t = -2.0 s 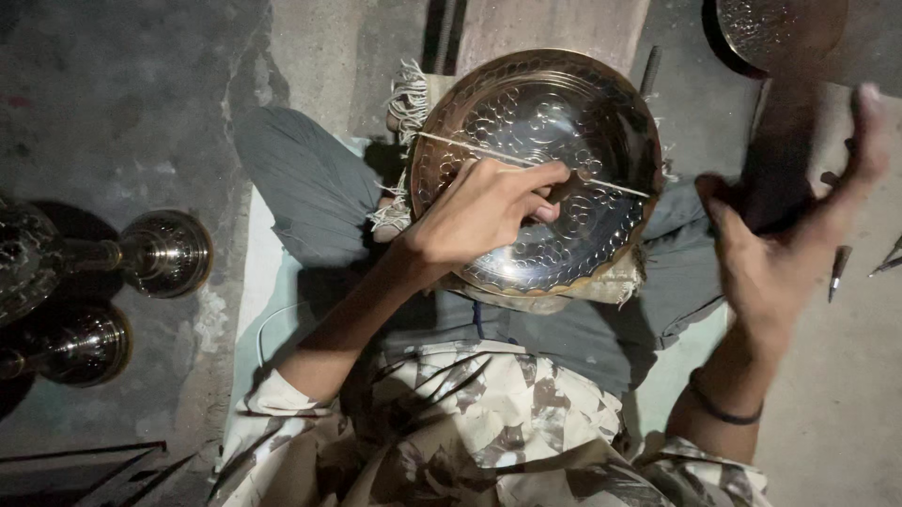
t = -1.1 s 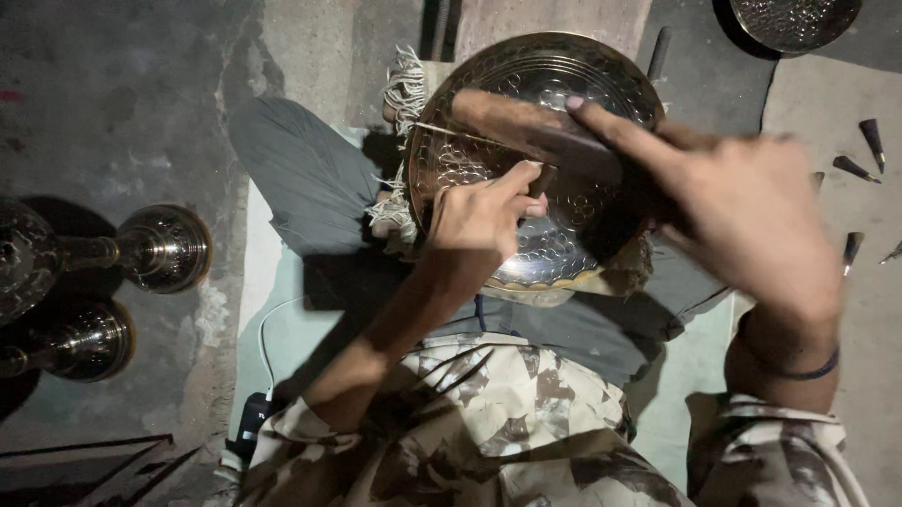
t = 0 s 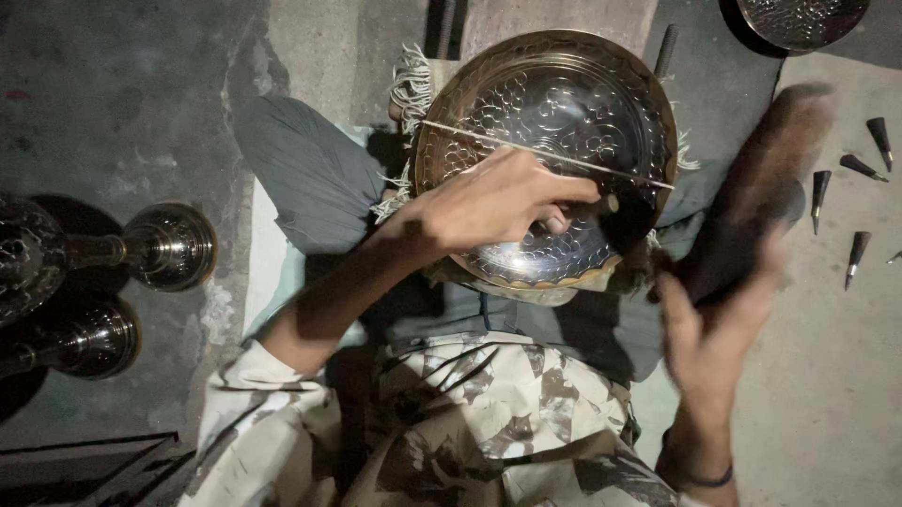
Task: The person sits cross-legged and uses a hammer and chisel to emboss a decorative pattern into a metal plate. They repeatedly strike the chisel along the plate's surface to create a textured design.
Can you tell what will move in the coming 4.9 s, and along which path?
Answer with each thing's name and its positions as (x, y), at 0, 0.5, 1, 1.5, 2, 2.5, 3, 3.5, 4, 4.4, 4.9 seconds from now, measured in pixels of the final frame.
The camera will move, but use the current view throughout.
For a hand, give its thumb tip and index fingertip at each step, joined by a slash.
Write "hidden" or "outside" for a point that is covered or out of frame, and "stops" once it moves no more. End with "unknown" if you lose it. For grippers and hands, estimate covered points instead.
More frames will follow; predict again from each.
wooden mallet stick: (754, 190) (638, 280) (714, 280) (747, 174) (717, 86) (577, 136) (626, 173) (678, 192) (727, 283) (702, 297) (791, 118)
small engraving chisel: (589, 207) (583, 249) (542, 173) (569, 167) (556, 167) (541, 171) (552, 170) (574, 187) (583, 228) (573, 231) (542, 173)
left hand: (553, 208)/(598, 190) (557, 242)/(606, 240) (538, 184)/(570, 155) (531, 186)/(571, 148) (522, 187)/(555, 149) (513, 195)/(542, 150) (523, 191)/(559, 165) (525, 196)/(570, 173) (564, 233)/(608, 215) (567, 208)/(613, 219) (514, 198)/(537, 156)
right hand: (661, 273)/(747, 214) (605, 333)/(656, 295) (640, 305)/(727, 276) (684, 242)/(776, 196) (655, 184)/(711, 82) (682, 223)/(631, 128) (677, 258)/(669, 156) (674, 267)/(744, 190) (645, 327)/(728, 311) (633, 316)/(733, 303) (686, 192)/(840, 115)

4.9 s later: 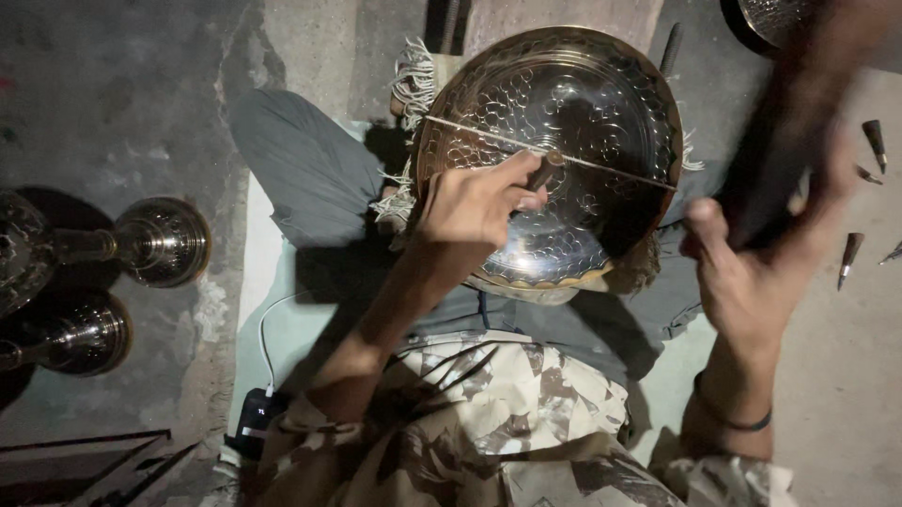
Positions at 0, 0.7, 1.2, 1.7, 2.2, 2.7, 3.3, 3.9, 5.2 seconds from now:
wooden mallet stick: (796, 120) (542, 117) (525, 121) (501, 137) (674, 123) (627, 250) (807, 196) (563, 127) (459, 140)
small engraving chisel: (544, 172) (508, 175) (498, 179) (510, 183) (545, 185) (573, 221) (519, 185) (518, 184) (487, 198)
left hand: (514, 196)/(539, 154) (507, 186)/(511, 173) (503, 191)/(508, 193) (512, 195)/(511, 197) (516, 212)/(546, 174) (541, 222)/(587, 216) (506, 195)/(510, 188) (498, 204)/(515, 172) (499, 202)/(498, 205)
right hand: (688, 193)/(845, 117) (642, 199)/(591, 91) (659, 162)/(591, 84) (638, 182)/(547, 98) (650, 213)/(674, 120) (631, 312)/(695, 247) (689, 256)/(762, 236) (663, 187)/(621, 96) (632, 122)/(514, 108)

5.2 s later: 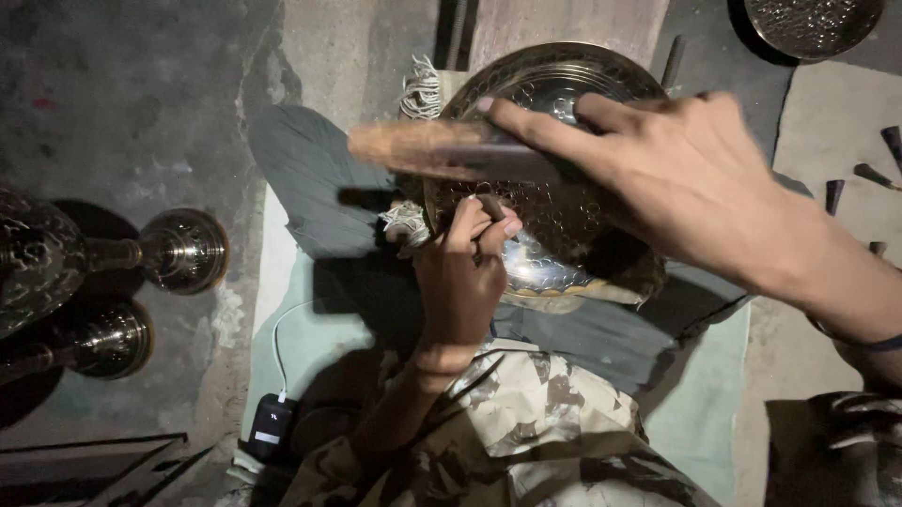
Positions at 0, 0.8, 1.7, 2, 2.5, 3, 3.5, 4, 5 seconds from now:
wooden mallet stick: (465, 152) (570, 157) (640, 274) (655, 297) (662, 284) (730, 261) (725, 202) (551, 173) (630, 214)
small engraving chisel: (493, 208) (540, 203) (584, 254) (595, 261) (593, 265) (584, 237) (528, 200) (524, 207) (586, 230)
left hand: (505, 212)/(504, 215) (528, 216)/(531, 212) (541, 251)/(604, 245) (568, 249)/(628, 245) (562, 265)/(601, 264) (547, 228)/(600, 216) (536, 221)/(528, 214) (521, 211)/(521, 191) (560, 227)/(585, 221)
right hand: (634, 133)/(518, 121) (642, 213)/(615, 130) (622, 333)/(708, 279) (610, 345)/(680, 304) (628, 330)/(712, 282) (646, 326)/(719, 260) (663, 264)/(742, 210) (650, 209)/(605, 129) (667, 277)/(699, 186)

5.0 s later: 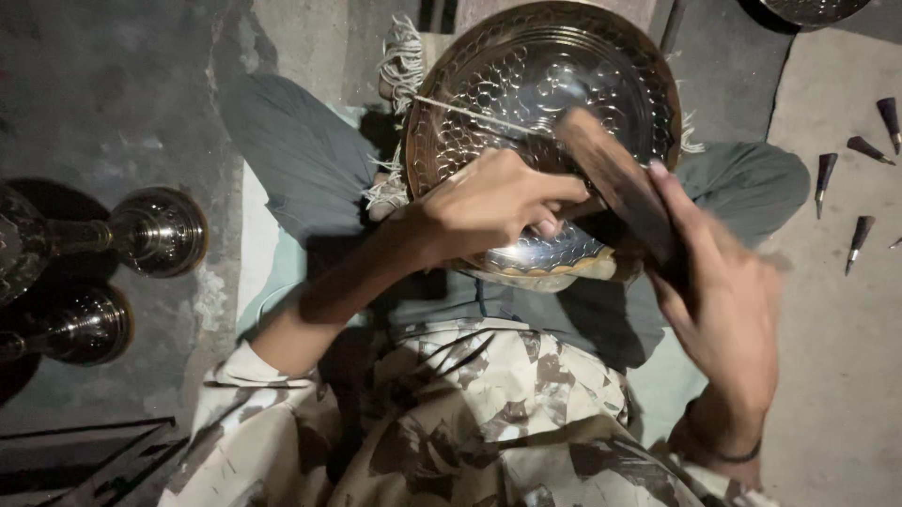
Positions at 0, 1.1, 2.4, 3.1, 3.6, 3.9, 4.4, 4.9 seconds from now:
wooden mallet stick: (623, 190) (744, 225) (510, 154) (566, 110) (645, 214) (726, 244) (762, 217) (761, 135)
small engraving chisel: (578, 207) (596, 218) (504, 192) (542, 183) (580, 209) (604, 207) (604, 227) (583, 191)
left hand: (551, 204)/(577, 197) (570, 221)/(609, 205) (515, 192)/(509, 198) (535, 202)/(540, 190) (555, 210)/(590, 191) (577, 215)/(616, 196) (569, 216)/(622, 199) (571, 192)/(579, 186)
right hand: (659, 254)/(694, 160) (670, 286)/(723, 213) (672, 157)/(556, 100) (622, 192)/(584, 95) (666, 286)/(699, 201) (661, 284)/(724, 251) (672, 276)/(725, 213) (670, 224)/(723, 143)

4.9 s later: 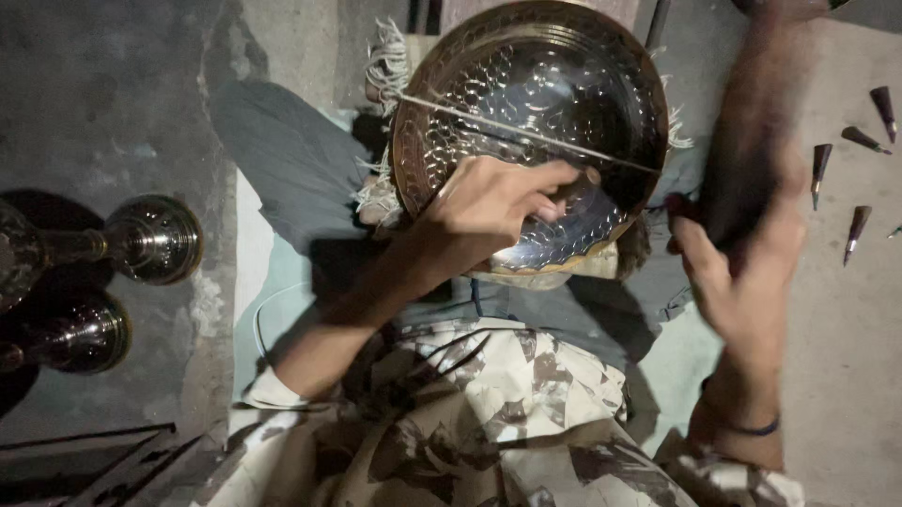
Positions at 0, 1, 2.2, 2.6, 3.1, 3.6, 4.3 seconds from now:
wooden mallet stick: (751, 127) (551, 156) (504, 142) (566, 71) (710, 179) (738, 171) (742, 75)
small engraving chisel: (574, 187) (536, 196) (504, 184) (528, 176) (587, 183) (592, 190) (558, 168)
left hand: (562, 189)/(570, 182) (543, 196)/(529, 200) (515, 191)/(511, 192) (520, 195)/(526, 186) (553, 186)/(593, 170) (554, 189)/(600, 171) (532, 195)/(547, 175)
right hand: (664, 218)/(714, 135) (668, 193)/(604, 126) (683, 116)/(553, 103) (680, 172)/(625, 60) (647, 247)/(749, 160) (679, 248)/(747, 172) (676, 161)/(746, 35)

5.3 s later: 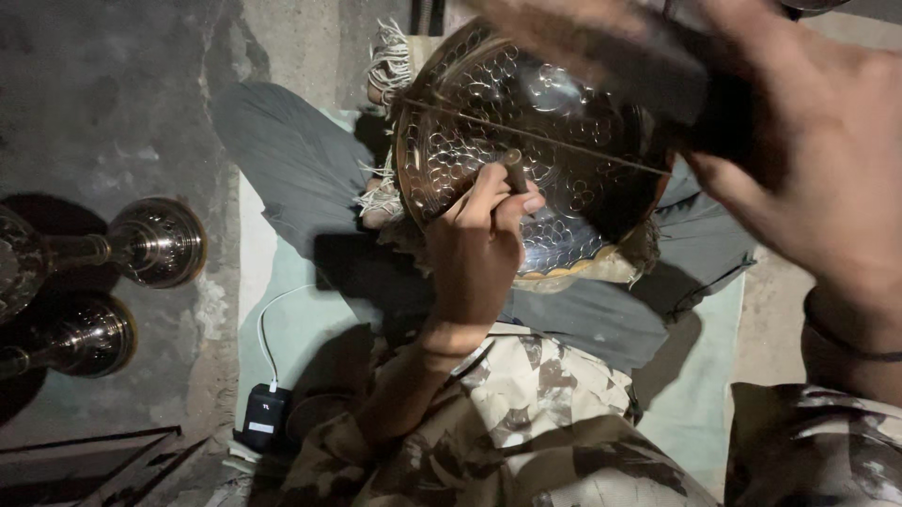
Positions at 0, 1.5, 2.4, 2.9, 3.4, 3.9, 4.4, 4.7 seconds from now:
wooden mallet stick: (620, 56) (781, 260) (698, 266) (804, 298) (769, 214) (738, 45) (519, 122) (478, 108)
small engraving chisel: (516, 173) (616, 233) (613, 221) (614, 231) (601, 198) (567, 155) (526, 167) (503, 167)
left hand: (524, 182)/(523, 191) (586, 235)/(649, 233) (579, 217)/(654, 204) (604, 219)/(638, 229) (545, 191)/(623, 175) (529, 171)/(562, 135) (513, 176)/(527, 168) (517, 186)/(511, 181)
right hand: (710, 154)/(649, 21) (694, 279)/(776, 260) (654, 296)/(711, 258) (684, 296)/(784, 294) (701, 233)/(807, 182) (686, 151)/(788, 17) (624, 173)/(566, 90) (608, 83)/(507, 49)

